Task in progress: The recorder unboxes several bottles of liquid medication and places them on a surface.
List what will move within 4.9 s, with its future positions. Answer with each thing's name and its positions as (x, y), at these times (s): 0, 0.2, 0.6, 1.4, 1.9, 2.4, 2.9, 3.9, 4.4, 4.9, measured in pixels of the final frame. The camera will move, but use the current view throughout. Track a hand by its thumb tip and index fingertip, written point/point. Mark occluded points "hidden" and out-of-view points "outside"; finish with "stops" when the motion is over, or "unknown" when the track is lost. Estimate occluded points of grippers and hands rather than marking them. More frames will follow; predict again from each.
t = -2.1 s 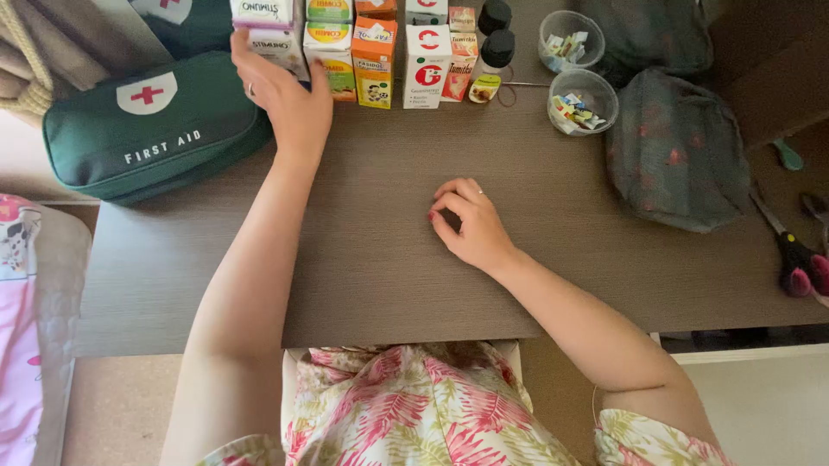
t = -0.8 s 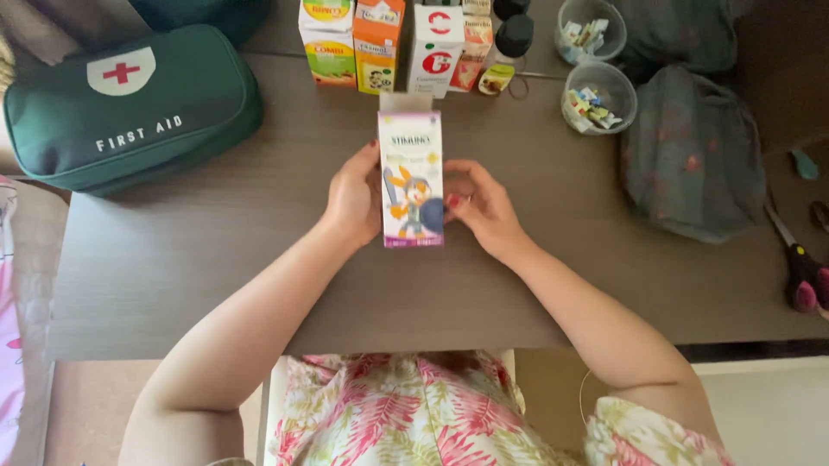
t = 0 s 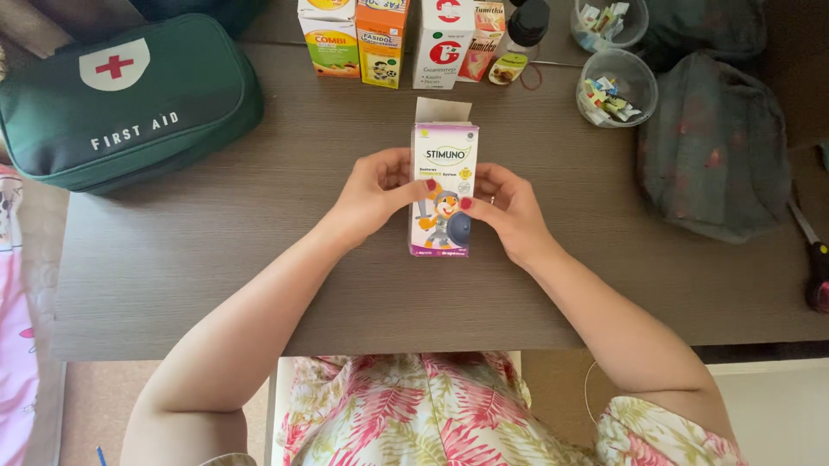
white and purple Stimuno box: (442, 190) (441, 189) (443, 162) (440, 184) (442, 184) (419, 154) (426, 161) (385, 156) (336, 109) (320, 67)
dark bottle with purple label: hidden hidden hidden hidden hidden hidden hidden hidden (476, 145) (476, 169)
left hand: (429, 188)/(430, 161) (428, 191)/(433, 155) (437, 212)/(434, 142) (411, 217)/(447, 158) (409, 214)/(445, 157) (397, 172)/(394, 132) (416, 181)/(388, 118) (367, 128)/(337, 85) (282, 82)/(249, 54) (268, 84)/(250, 73)
right hand: (462, 202)/(460, 172) (462, 207)/(457, 172) (475, 190)/(504, 139) (479, 201)/(492, 163) (503, 186)/(498, 158) (482, 186)/(475, 156) (501, 167)/(473, 146) (450, 230)/(443, 179) (495, 161)/(497, 143) (527, 137)/(518, 148)

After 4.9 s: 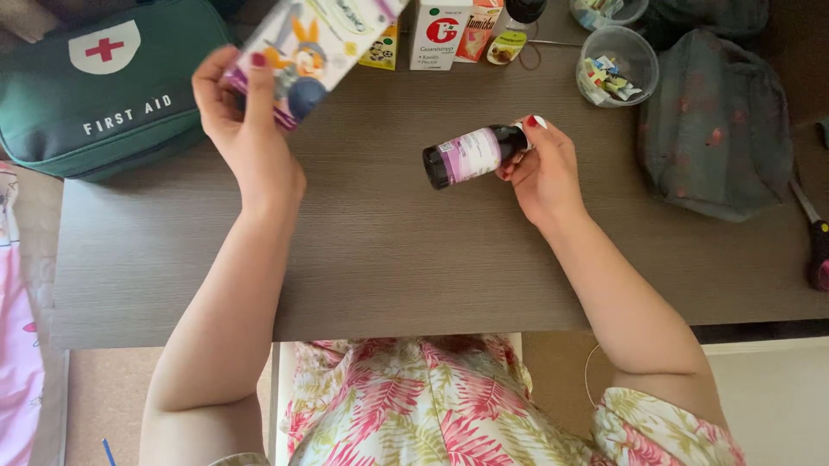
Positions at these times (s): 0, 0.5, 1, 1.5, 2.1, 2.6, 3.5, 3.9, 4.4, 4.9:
white and purple Stimuno box: (311, 45) (393, 91) (407, 133) (406, 131) (406, 135) (402, 148) (448, 193) (458, 195) (454, 196) (445, 151)
dark bottle with purple label: (477, 154) (479, 171) (475, 152) (469, 155) (468, 156) (460, 148) (494, 174) stops
left hand: (256, 64)/(236, 52) (333, 112)/(361, 99) (421, 191)/(409, 142) (420, 196)/(414, 136) (414, 193)/(422, 132) (419, 188)/(415, 124) (445, 225)/(451, 182) (446, 230)/(457, 192) (445, 229)/(457, 191) (419, 202)/(429, 136)
right hand: (531, 120)/(521, 132) (532, 157)/(522, 138) (523, 153)/(517, 132) (516, 156)/(514, 132) (516, 157)/(516, 131) (497, 169)/(509, 148) (537, 143)/(536, 106) stops

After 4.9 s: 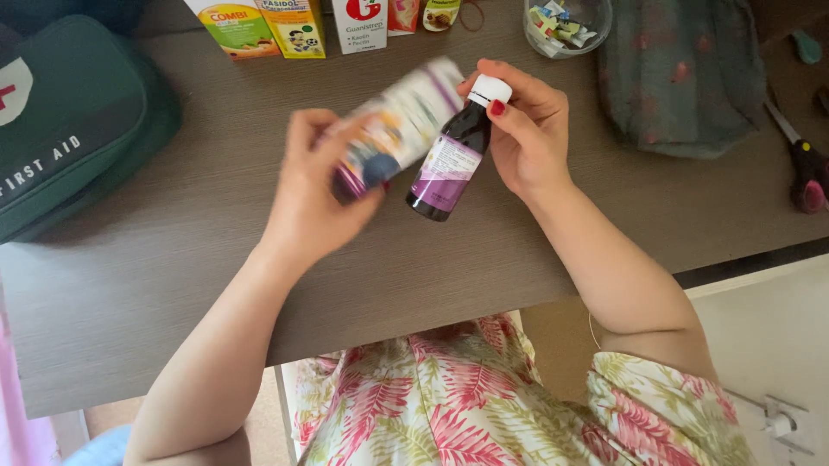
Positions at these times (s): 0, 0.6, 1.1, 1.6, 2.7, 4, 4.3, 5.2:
white and purple Stimuno box: (392, 132) (360, 128) (366, 139) (395, 187) (379, 174) (370, 113) (401, 130) (374, 190)
dark bottle with purple label: (456, 151) (473, 136) (471, 140) (467, 160) (464, 160) (467, 153) (458, 174) (588, 109)
left hand: (374, 191)/(370, 119) (325, 126)/(387, 131) (317, 119)/(385, 133) (369, 160)/(384, 180) (382, 171)/(342, 148) (380, 179)/(337, 114) (382, 186)/(346, 119) (399, 223)/(315, 161)
right hand: (492, 109)/(484, 69) (515, 84)/(505, 48) (511, 90)/(501, 56) (487, 110)/(474, 81) (483, 111)/(471, 86) (492, 103)/(482, 73) (487, 116)/(479, 81) (607, 118)/(643, 55)

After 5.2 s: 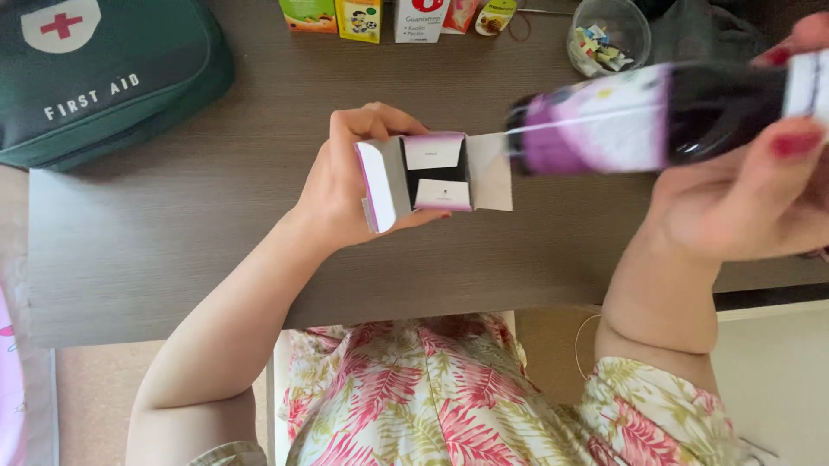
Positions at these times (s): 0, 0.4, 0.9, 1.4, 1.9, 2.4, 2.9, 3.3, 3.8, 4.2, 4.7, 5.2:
white and purple Stimuno box: (430, 175) (445, 169) (437, 160) (433, 136) (448, 160) (433, 153) (438, 150) (421, 162) (438, 136) (432, 138) (424, 143) (434, 149)
dark bottle with purple label: (654, 119) (561, 141) (534, 135) (505, 172) (519, 117) (550, 117) (518, 83) (461, 139) hidden hidden hidden hidden
left hand: (445, 211)/(383, 139) (465, 217)/(402, 129) (463, 204)/(401, 132) (454, 192)/(403, 104) (448, 205)/(431, 117) (443, 198)/(412, 110) (453, 195)/(398, 133) (449, 195)/(392, 126) (452, 181)/(402, 99) (427, 178)/(408, 96) (426, 179)/(404, 99) (428, 185)/(407, 115)
right hand: (672, 130)/(718, 73) (536, 149)/(519, 135) (531, 175)/(490, 166) (484, 207)/(484, 192) (497, 144)/(468, 129) (593, 89)/(530, 47) (605, 55)/(596, 31) (466, 146)/(473, 95) (467, 168)/(458, 138) (454, 172)/(467, 116) (442, 166)/(451, 135) (444, 163)/(501, 107)

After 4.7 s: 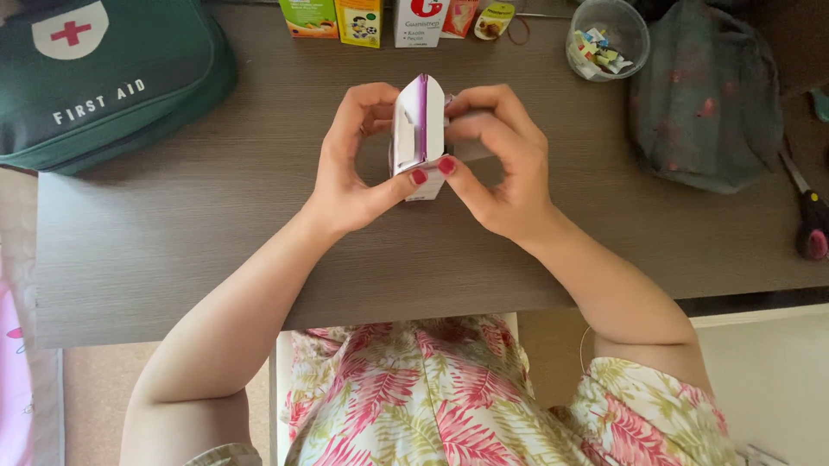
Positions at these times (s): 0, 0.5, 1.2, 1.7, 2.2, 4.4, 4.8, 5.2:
white and purple Stimuno box: (418, 140) (428, 145) (428, 160) (417, 166) (414, 167) hidden (231, 30) (231, 30)
green and white Combi box: (310, 18) (310, 18) (310, 18) (310, 18) (310, 18) hidden (294, 39) (412, 148)
left hand: (421, 175)/(399, 97) (423, 181)/(402, 112) (439, 198)/(430, 128) (436, 209)/(437, 153) (431, 207)/(437, 165) unknown
right hand: (436, 162)/(445, 131) (439, 159)/(492, 104) (469, 181)/(480, 148) (457, 196)/(475, 137) (455, 195)/(474, 138) unknown

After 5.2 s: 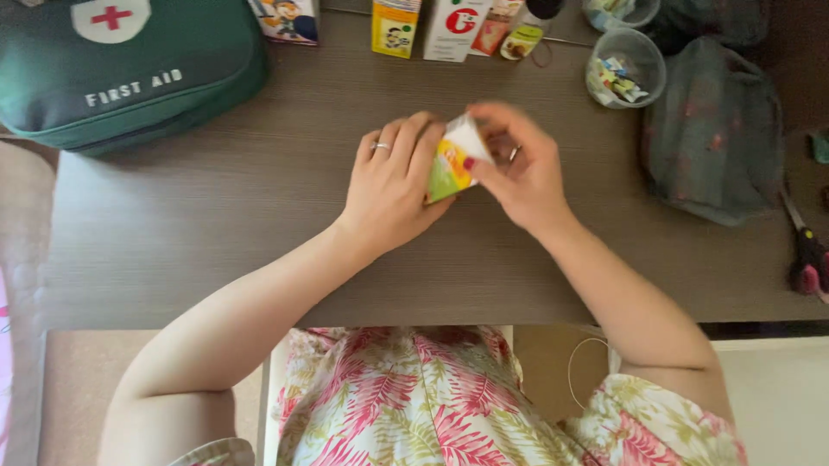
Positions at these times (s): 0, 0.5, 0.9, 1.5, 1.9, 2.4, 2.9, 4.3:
green and white Combi box: (452, 159) (446, 178) (442, 171) (464, 162) (473, 174) (449, 200) (380, 143) (423, 154)
dark bottle with green label: hidden hidden hidden hidden hidden hidden (454, 184) (505, 130)
left hand: (449, 202)/(439, 123) (435, 207)/(440, 151) (443, 212)/(437, 139) (433, 186)/(430, 134) (460, 228)/(460, 134) (453, 235)/(430, 145) (341, 120)/(354, 84) (425, 184)/(438, 133)
right hand: (470, 163)/(478, 107) (480, 172)/(487, 148) (507, 154)/(506, 135) (509, 159)/(506, 139) (497, 156)/(483, 153) (488, 158)/(468, 167) (469, 175)/(465, 159) (531, 132)/(513, 122)

